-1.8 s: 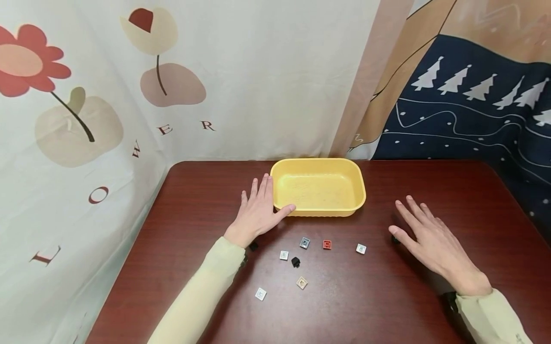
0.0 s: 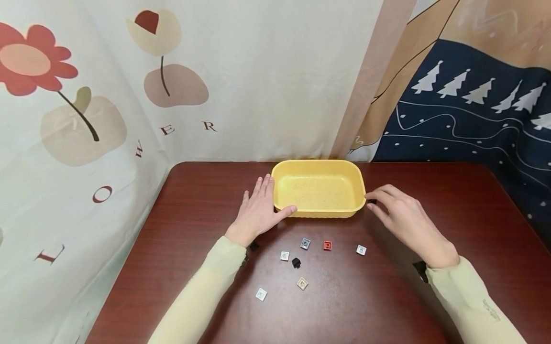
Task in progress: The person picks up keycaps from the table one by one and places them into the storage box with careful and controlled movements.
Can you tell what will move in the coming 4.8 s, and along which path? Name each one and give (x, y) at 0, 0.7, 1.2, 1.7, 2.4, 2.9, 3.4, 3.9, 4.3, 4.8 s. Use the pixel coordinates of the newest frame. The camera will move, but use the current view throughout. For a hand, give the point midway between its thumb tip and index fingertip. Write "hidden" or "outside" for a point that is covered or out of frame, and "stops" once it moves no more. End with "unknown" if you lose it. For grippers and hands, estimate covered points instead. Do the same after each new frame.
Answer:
black keycap: (372, 201) (332, 188) (329, 190) (325, 205) stops
right hand: (361, 204) (321, 191) (318, 193) (315, 193) (343, 209) (352, 234) (350, 244) (345, 250) (348, 254) (349, 254)

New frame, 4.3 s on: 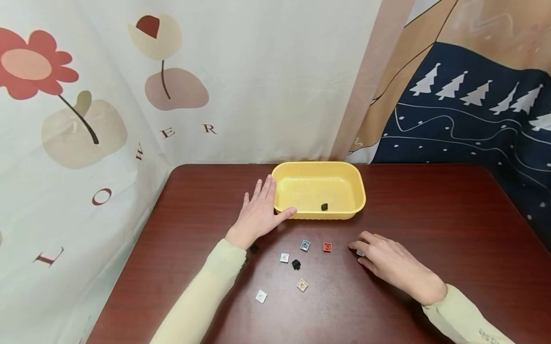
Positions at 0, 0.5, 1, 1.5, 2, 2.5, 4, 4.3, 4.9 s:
white keycap: (361, 252) (360, 252) (357, 242) (359, 223) (348, 205) (340, 194) hidden (335, 201) (335, 201)
right hand: (348, 255) (349, 256) (347, 247) (347, 226) (336, 208) (328, 198) (327, 197) (326, 202) (320, 231)

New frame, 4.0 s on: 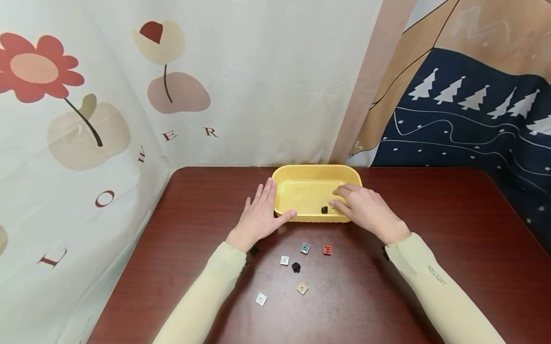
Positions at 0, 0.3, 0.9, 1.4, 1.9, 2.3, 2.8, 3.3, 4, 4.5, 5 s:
red keycap: (327, 250) (327, 250) (327, 250) (327, 250) hidden hidden hidden hidden hidden (339, 194) (338, 189)
right hand: (326, 200) (325, 205) (320, 234) (311, 252) (310, 256) (316, 258) (319, 258) (320, 245) (329, 211) (328, 196) (328, 191)

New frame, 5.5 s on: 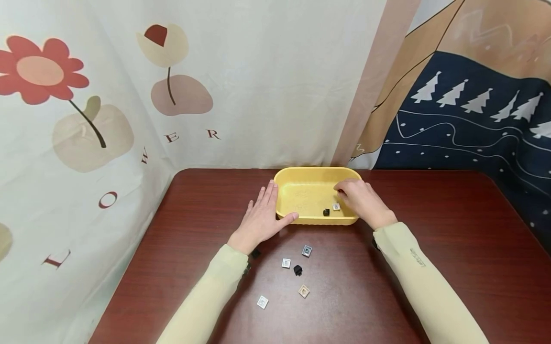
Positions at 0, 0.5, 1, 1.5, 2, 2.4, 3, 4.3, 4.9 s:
beige keycap: (304, 290) (304, 290) (304, 290) (304, 290) (304, 290) hidden hidden (310, 266) (322, 240)
right hand: (330, 192) (326, 195) (319, 212) (307, 243) (292, 281) (287, 303) (292, 302) (302, 273) (313, 246)

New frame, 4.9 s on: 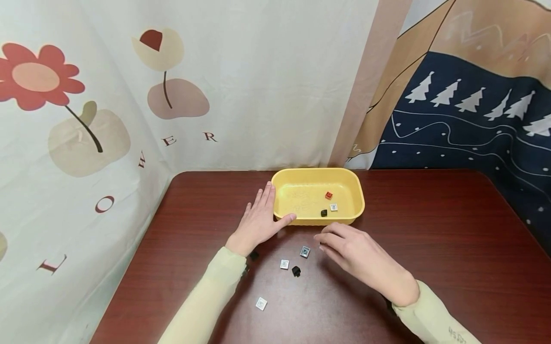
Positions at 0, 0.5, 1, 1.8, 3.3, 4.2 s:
beige keycap: (319, 241) (331, 222) (333, 204) (330, 196) (323, 197) (323, 197)
right hand: (311, 247) (319, 227) (321, 209) (317, 198) (337, 189) (345, 202)

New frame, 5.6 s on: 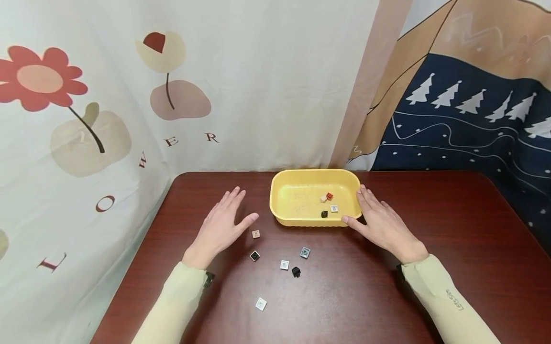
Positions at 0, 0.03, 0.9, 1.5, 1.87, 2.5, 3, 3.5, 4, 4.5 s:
beige keycap: (256, 233) (256, 233) (256, 233) (256, 236) (258, 233) (277, 218) (289, 207) (299, 201) (303, 202) hidden
left hand: (243, 204) (243, 204) (255, 235) (250, 238) (253, 236) (272, 220) (285, 211) (294, 205) (296, 205) (299, 205)

